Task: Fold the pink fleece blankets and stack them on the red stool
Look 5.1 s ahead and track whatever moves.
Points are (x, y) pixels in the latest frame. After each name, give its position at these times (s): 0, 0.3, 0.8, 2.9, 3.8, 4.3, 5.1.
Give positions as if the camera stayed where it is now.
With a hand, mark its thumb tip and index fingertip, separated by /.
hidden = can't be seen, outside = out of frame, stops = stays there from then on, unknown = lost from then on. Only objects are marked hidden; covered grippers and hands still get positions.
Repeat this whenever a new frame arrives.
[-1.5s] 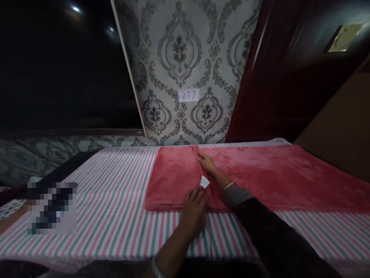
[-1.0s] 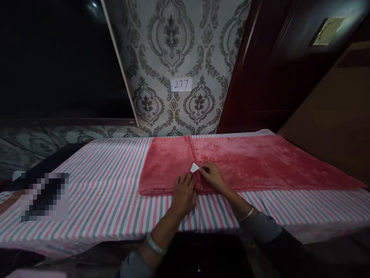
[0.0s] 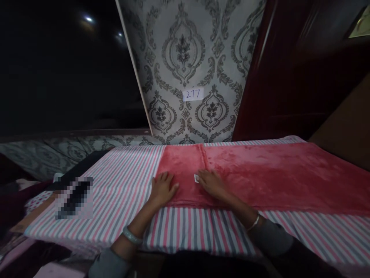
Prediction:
pink fleece blanket: (246, 175) (243, 171) (240, 173) (224, 163) (219, 167) (215, 169) (220, 177)
left hand: (176, 183)/(173, 174) (178, 159)/(175, 153) (179, 157)/(176, 151) (212, 175)/(214, 168) (211, 176)/(213, 168) (216, 170)/(217, 166) unknown
right hand: (197, 178)/(194, 175) (190, 159)/(191, 154) (191, 158)/(194, 152) unknown

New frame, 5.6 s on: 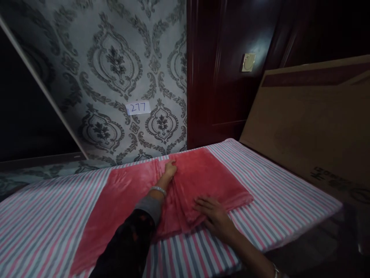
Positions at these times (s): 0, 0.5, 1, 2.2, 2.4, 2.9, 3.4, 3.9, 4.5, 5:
pink fleece blanket: (172, 195) (174, 195) (174, 198) (169, 189) (167, 189) (169, 187) (170, 188) (170, 188) (169, 191) (168, 196)
left hand: (179, 162)/(177, 161) (186, 160)/(183, 152) (188, 166)/(184, 160) (187, 191)/(191, 192) (188, 190)/(192, 191) (189, 203)/(190, 202) (182, 207)/(192, 201) (182, 209)/(189, 212) (182, 219)/(187, 218) (185, 171)/(183, 162)
right hand: (204, 217)/(190, 208) (199, 188)/(196, 174) (195, 198)/(193, 181) (202, 224)/(195, 216) (194, 225)/(189, 220) (191, 207)/(186, 206) (214, 223)/(205, 218) (214, 217)/(211, 211) (192, 204)/(187, 191) (182, 216)/(175, 203)

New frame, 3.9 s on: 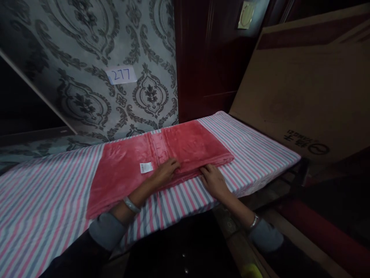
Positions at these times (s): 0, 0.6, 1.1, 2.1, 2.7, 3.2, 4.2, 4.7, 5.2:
pink fleece blanket: (162, 156) (162, 158) (161, 163) (163, 163) (163, 162) (160, 162) (174, 149) (189, 148) (193, 147)
left hand: (174, 170)/(180, 172) (174, 177)/(178, 177) (175, 141)/(174, 134) (167, 135)/(163, 131) (175, 141)/(170, 136) (118, 157)/(111, 153) (125, 142)/(128, 134) (162, 154)/(159, 152) (174, 153)/(170, 149)
right hand: (200, 174)/(198, 170) (182, 166)/(178, 156) (174, 176)/(168, 167) (176, 180)/(169, 174) (172, 185)/(165, 176) (174, 178)/(167, 169) unknown

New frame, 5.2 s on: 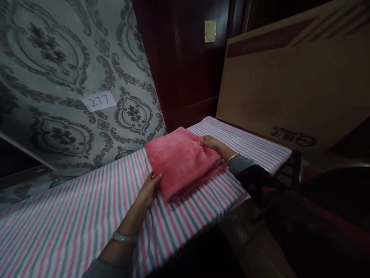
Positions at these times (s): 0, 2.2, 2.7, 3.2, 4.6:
pink fleece blanket: (184, 162) (124, 208) (122, 221) (124, 217) (126, 216)
left hand: (164, 173)/(160, 168) (77, 213)/(71, 201) (75, 241)/(68, 243) (72, 233)/(62, 237) (114, 235)/(106, 213)
right hand: (197, 144)/(196, 143) (165, 178)/(165, 166) (161, 188)/(166, 193) (151, 168)/(153, 163) (141, 222)/(140, 198)

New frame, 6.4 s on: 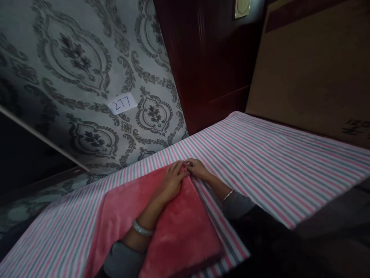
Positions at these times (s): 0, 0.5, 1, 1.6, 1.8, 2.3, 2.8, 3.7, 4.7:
pink fleece blanket: (165, 220) (164, 222) (162, 223) (163, 224) (161, 227) (167, 221) (170, 217) (168, 209) (156, 226)
left hand: (177, 180)/(189, 172) (178, 178)/(185, 165) (186, 177)/(183, 165) (185, 177)/(183, 162) (187, 177)/(183, 166) (132, 195)/(126, 187) (133, 198)/(125, 191) (133, 196)/(126, 188) (131, 260)/(130, 232)
right hand: (185, 168)/(181, 165) (184, 167)/(183, 165) (185, 162)/(186, 168) (183, 162)/(185, 168) (182, 164)/(186, 170) (179, 169)/(185, 174) (182, 169)/(188, 172) (187, 183)/(193, 188) (192, 231)/(185, 208)

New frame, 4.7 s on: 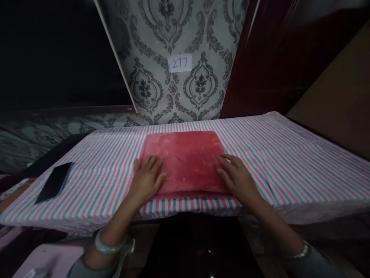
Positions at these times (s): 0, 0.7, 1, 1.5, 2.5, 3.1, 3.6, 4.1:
left hand: (165, 173)/(164, 160) (185, 185)/(182, 165) (182, 185)/(178, 166) (160, 179)/(153, 164) (169, 152)/(168, 141) (177, 141)/(175, 133) (184, 148)/(182, 138) (171, 153)/(171, 143)
right hand: (218, 169)/(213, 157) (193, 182)/(190, 165) (195, 182)/(192, 167) (195, 160)/(194, 148) (158, 193)/(150, 176) (188, 140)/(187, 133) (191, 144)/(192, 137) (204, 148)/(204, 140)

